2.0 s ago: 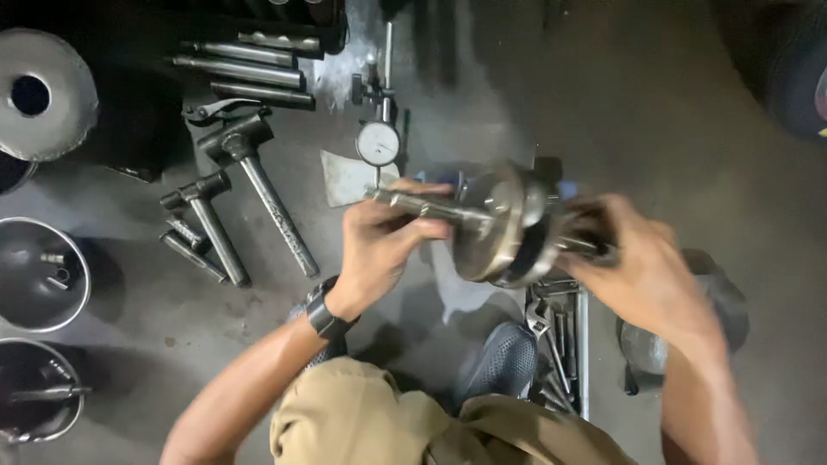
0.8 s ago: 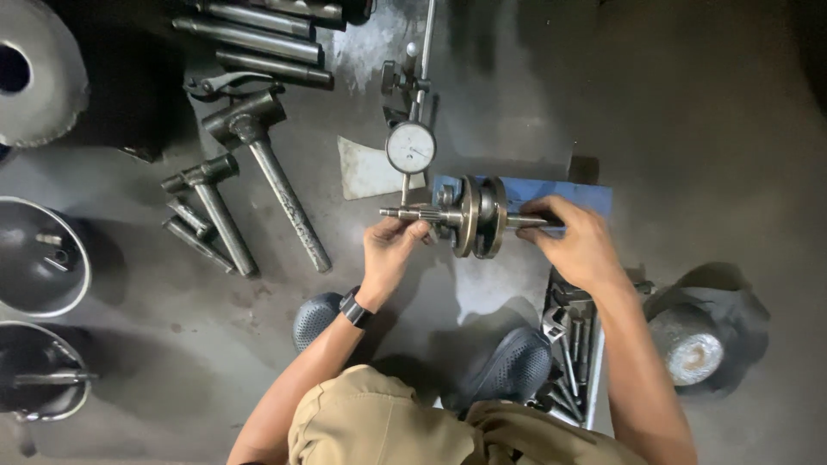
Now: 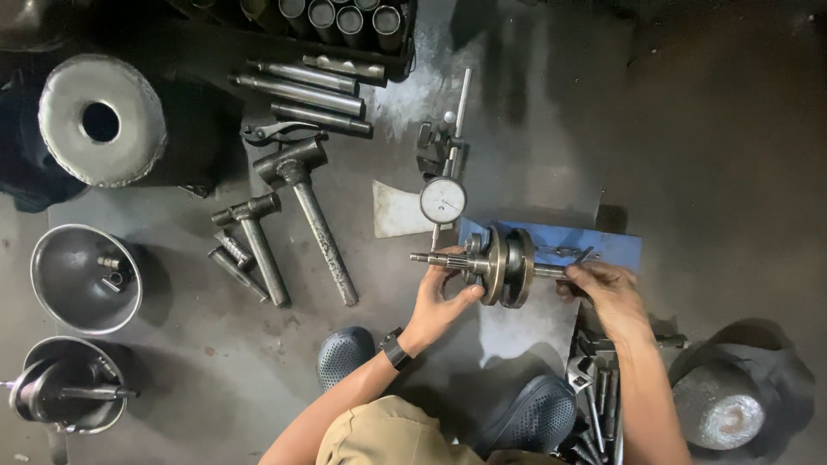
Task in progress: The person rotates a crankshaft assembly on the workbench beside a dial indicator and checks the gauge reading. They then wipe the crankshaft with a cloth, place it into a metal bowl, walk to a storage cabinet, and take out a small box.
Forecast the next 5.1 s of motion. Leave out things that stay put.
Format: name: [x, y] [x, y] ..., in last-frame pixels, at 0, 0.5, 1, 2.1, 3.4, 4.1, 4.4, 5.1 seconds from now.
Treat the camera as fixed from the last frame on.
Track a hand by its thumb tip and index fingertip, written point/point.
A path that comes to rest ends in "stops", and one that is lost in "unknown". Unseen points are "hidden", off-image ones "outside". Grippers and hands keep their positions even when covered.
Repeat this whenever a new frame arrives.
left hand: [479, 292]/[466, 250] [478, 292]/[466, 252] [478, 292]/[467, 252] [425, 183]/[400, 127] [430, 161]/[421, 117] stops
right hand: [571, 274]/[568, 275] [562, 288]/[564, 260] [566, 274]/[560, 275] [556, 285]/[558, 259] [547, 286]/[550, 260] [557, 280]/[554, 261] [559, 273]/[555, 274] [564, 266]/[557, 280]

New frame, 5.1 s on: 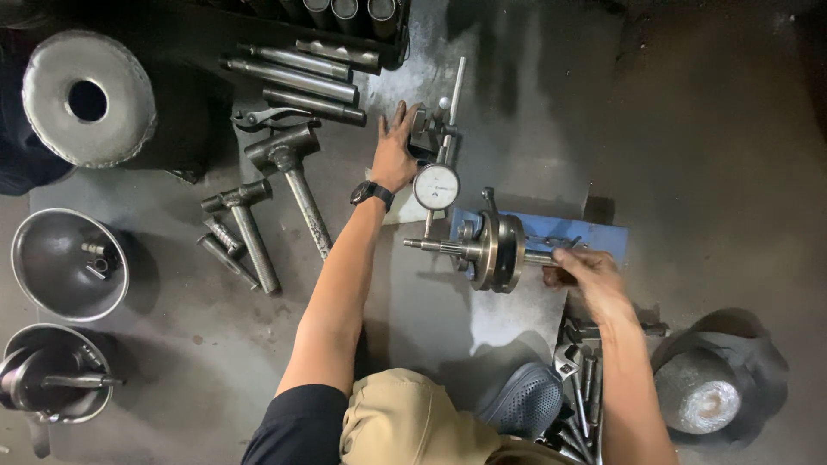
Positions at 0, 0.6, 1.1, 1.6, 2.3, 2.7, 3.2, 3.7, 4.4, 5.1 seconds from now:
steel crankshaft assembly with connecting rod: [496, 252] [497, 253] [498, 254] [497, 245] [531, 343] [532, 353] [530, 350] [594, 399] [549, 288] [532, 248]
dial indicator on magnetic stand: [437, 163] [437, 164] [437, 162] [452, 159] [452, 159] [452, 159] [452, 159] [452, 159] [447, 155] [461, 161]
left hand: [427, 149]/[418, 103] [428, 149]/[417, 104] [425, 151]/[418, 103] [411, 194]/[393, 154] [475, 266]/[506, 257] [488, 276]/[514, 276] [485, 264]/[513, 273] [530, 233]/[528, 219] [425, 158]/[419, 109] [450, 146]/[444, 97]
right hand: [559, 252]/[552, 265] [562, 253]/[549, 256] [548, 272]/[549, 258] [545, 268]/[549, 235] [645, 413]/[605, 378] [721, 335]/[592, 256] [631, 359]/[623, 293] outside/[654, 409] [560, 311]/[580, 284] [546, 342]/[546, 303]

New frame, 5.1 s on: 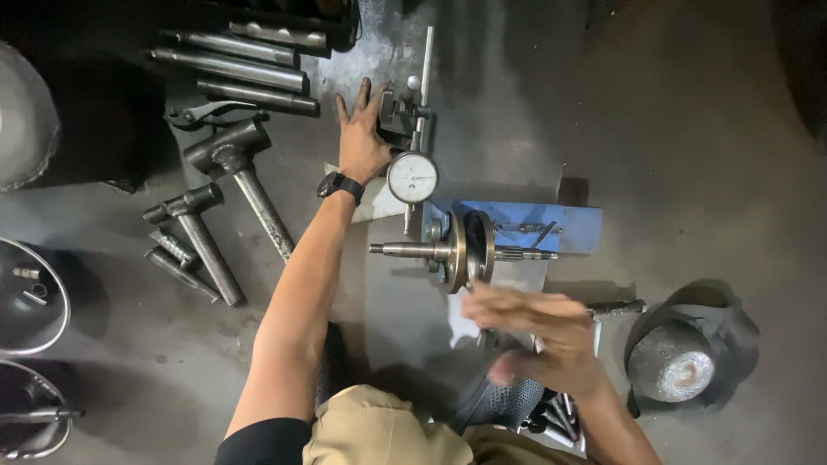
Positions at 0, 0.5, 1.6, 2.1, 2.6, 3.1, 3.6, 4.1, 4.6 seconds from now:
left hand: [400, 134]/[387, 83] [396, 138]/[384, 86] [403, 150]/[385, 92] stops
right hand: [485, 347]/[482, 307] [525, 247]/[519, 255] [526, 251]/[517, 250] [515, 275]/[513, 243] [518, 258]/[516, 258] [523, 251]/[517, 253] [518, 266]/[514, 246] [514, 272]/[514, 253] [517, 264]/[515, 261]

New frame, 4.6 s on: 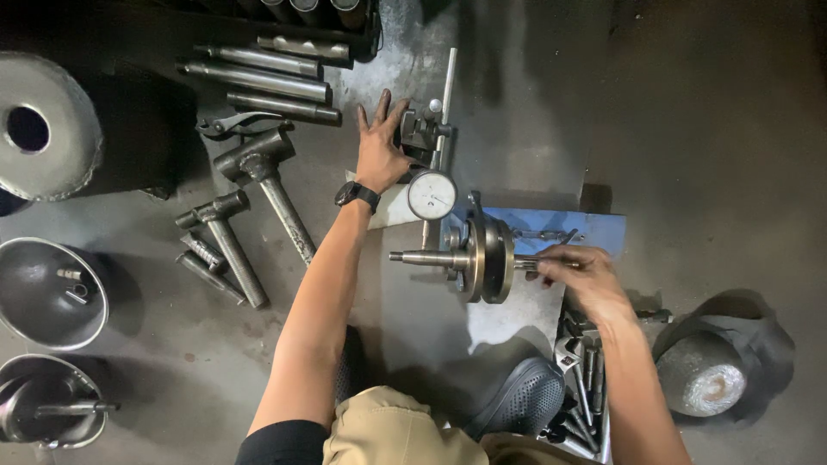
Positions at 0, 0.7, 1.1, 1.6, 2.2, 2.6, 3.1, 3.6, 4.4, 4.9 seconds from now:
left hand: [424, 160]/[408, 99] [424, 162]/[407, 98] [422, 271]/[414, 227] [459, 294]/[442, 242] [460, 292]/[442, 240] [457, 295]/[442, 245] [411, 162]/[406, 90] [424, 148]/[407, 99] stops
right hand: [539, 269]/[537, 266] [540, 266]/[537, 267] [536, 285]/[536, 242] [542, 266]/[538, 263] [552, 254]/[560, 252] [539, 271]/[537, 264] [543, 256]/[534, 266] [547, 254]/[536, 257] [546, 254]/[536, 254] [532, 280]/[536, 250]

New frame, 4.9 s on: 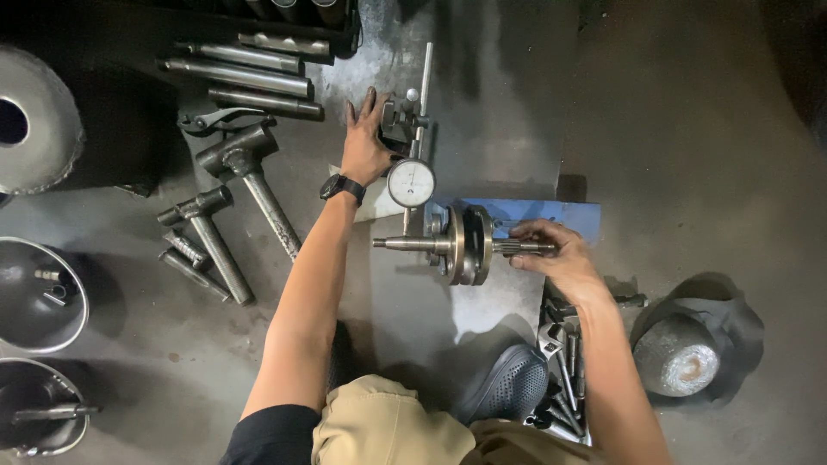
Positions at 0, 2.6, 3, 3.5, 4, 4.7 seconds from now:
steel crankshaft assembly with connecting rod: [468, 244] [414, 213] [54, 383] [73, 257] [51, 257] [65, 245]
large metal hammer: [262, 198] [262, 198] [262, 198] [329, 241] [44, 225] [83, 187]
dial indicator on magnetic stand: [411, 156] hidden [425, 187] stops
left hand: [407, 146]/[391, 92] [333, 216]/[393, 189] [33, 418]/[73, 406] [39, 289]/[66, 291] [13, 279]/[63, 268] [29, 271]/[75, 262]
right hand: [513, 265]/[516, 235] [400, 253]/[371, 210] [254, 207]/[268, 165] [292, 223]/[304, 222] outside outside/[5, 207]

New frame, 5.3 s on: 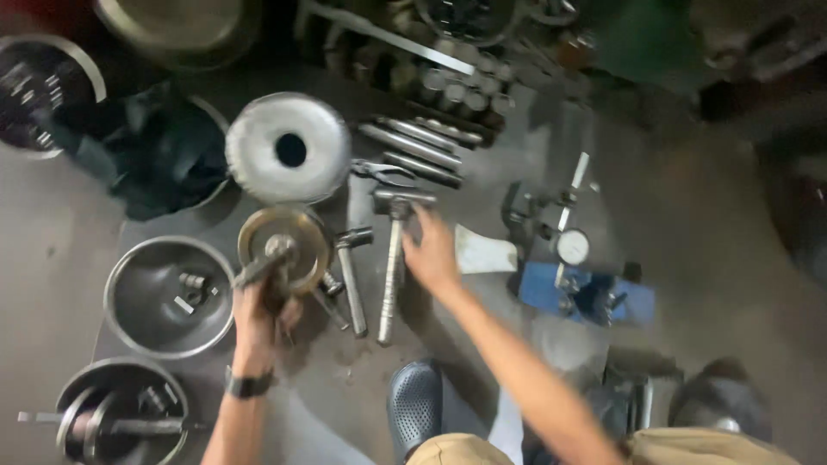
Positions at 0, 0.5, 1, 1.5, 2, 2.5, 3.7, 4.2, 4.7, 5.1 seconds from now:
steel crankshaft assembly with connecting rod: [283, 249] [625, 338] [632, 320] [601, 299] [582, 297] [578, 294] stops
left hand: [264, 267]/[284, 263] [565, 315]/[583, 293] [578, 319]/[578, 311] [554, 300]/[554, 298] [544, 305]/[535, 288] [566, 314]/[545, 283] [565, 313]/[546, 287] [564, 314]/[545, 286] [560, 315]/[538, 282] [561, 316]/[538, 285]
right hand: [406, 235]/[415, 200] [667, 385]/[686, 368] [673, 342]/[670, 318] [640, 317]/[635, 299] [624, 310]/[620, 290] [616, 300]/[609, 302] [613, 303]/[605, 302] [613, 304]/[605, 300] [614, 293]/[607, 298] [611, 308]/[607, 297]

